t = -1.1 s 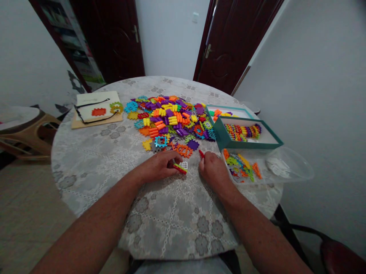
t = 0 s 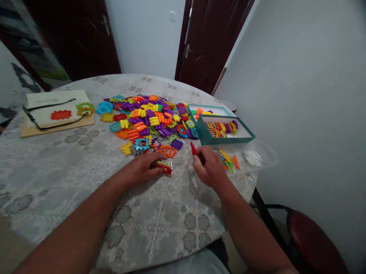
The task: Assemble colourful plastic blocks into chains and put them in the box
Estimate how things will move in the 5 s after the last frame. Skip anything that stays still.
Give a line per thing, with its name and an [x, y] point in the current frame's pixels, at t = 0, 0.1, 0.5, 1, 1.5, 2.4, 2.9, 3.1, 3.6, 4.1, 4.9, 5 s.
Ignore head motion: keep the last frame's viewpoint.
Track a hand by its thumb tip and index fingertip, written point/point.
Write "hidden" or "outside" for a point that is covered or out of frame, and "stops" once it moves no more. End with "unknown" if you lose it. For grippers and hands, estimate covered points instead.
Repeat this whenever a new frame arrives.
red plastic block piece: [193, 148] [209, 147] hidden hidden hidden hidden hidden hidden hidden hidden hidden hidden
stack of red and yellow blocks: [165, 167] [165, 167] [162, 170] [159, 167] [161, 164] [159, 158] [160, 158] [159, 156] [161, 155] [160, 161] [155, 167] [155, 167]
orange toothed block: [167, 151] [167, 151] [167, 151] [164, 151] [174, 146] [172, 149] [165, 155] [163, 154] [163, 154] [162, 159] hidden hidden
left hand: [163, 169]/[168, 161] [163, 170]/[166, 166] [161, 173]/[163, 173] [160, 170]/[164, 170] [158, 167]/[164, 156] [158, 163]/[161, 157] [157, 161]/[160, 156] [156, 159]/[160, 155] [158, 159]/[160, 156] [157, 167]/[163, 161] [152, 173]/[162, 166] [152, 173]/[162, 166]
right hand: [196, 158]/[196, 159] [209, 156]/[209, 158] [199, 157]/[200, 157] [168, 156]/[166, 151] [177, 146]/[176, 149] [175, 151]/[170, 150] [171, 162]/[162, 151] [170, 162]/[161, 150] [171, 161]/[162, 148] [170, 166]/[160, 148] [158, 158]/[156, 145] [158, 157]/[155, 145]

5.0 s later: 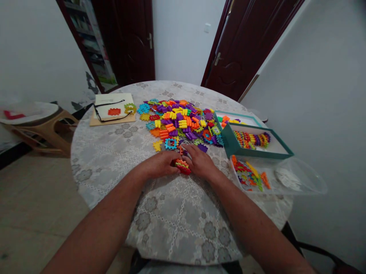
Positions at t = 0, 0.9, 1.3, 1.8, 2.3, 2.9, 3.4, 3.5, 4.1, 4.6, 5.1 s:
stack of red and yellow blocks: [182, 166] [183, 162] [181, 158] [180, 159] [198, 147] [250, 140] [249, 138] [258, 139] stops
light blue square frame block: [171, 143] [171, 143] [171, 143] [171, 143] [171, 143] [171, 143] [171, 143] [171, 143] [176, 147] [189, 151] [189, 155]
small white lattice insert: [193, 167] [193, 167] [193, 167] [193, 167] [193, 167] [193, 167] [193, 167] [193, 167] [193, 167] [193, 167] [204, 153]
left hand: [178, 172]/[187, 167] [181, 166]/[186, 163] [178, 165]/[184, 156] [180, 163]/[183, 156] [180, 161]/[183, 152] [172, 143]/[173, 143] [161, 139]/[162, 134] [163, 141]/[163, 133] [173, 152]/[175, 141] [187, 156]/[190, 145] [185, 153]/[188, 148]
right hand: [183, 157]/[182, 146] [184, 157]/[182, 153] [190, 152]/[189, 154] [185, 156]/[183, 157] [203, 149]/[205, 147] [254, 143]/[255, 140] [257, 133]/[257, 135] [244, 133]/[243, 135] [191, 163]/[190, 160] [202, 159]/[200, 157] [200, 158]/[197, 150]

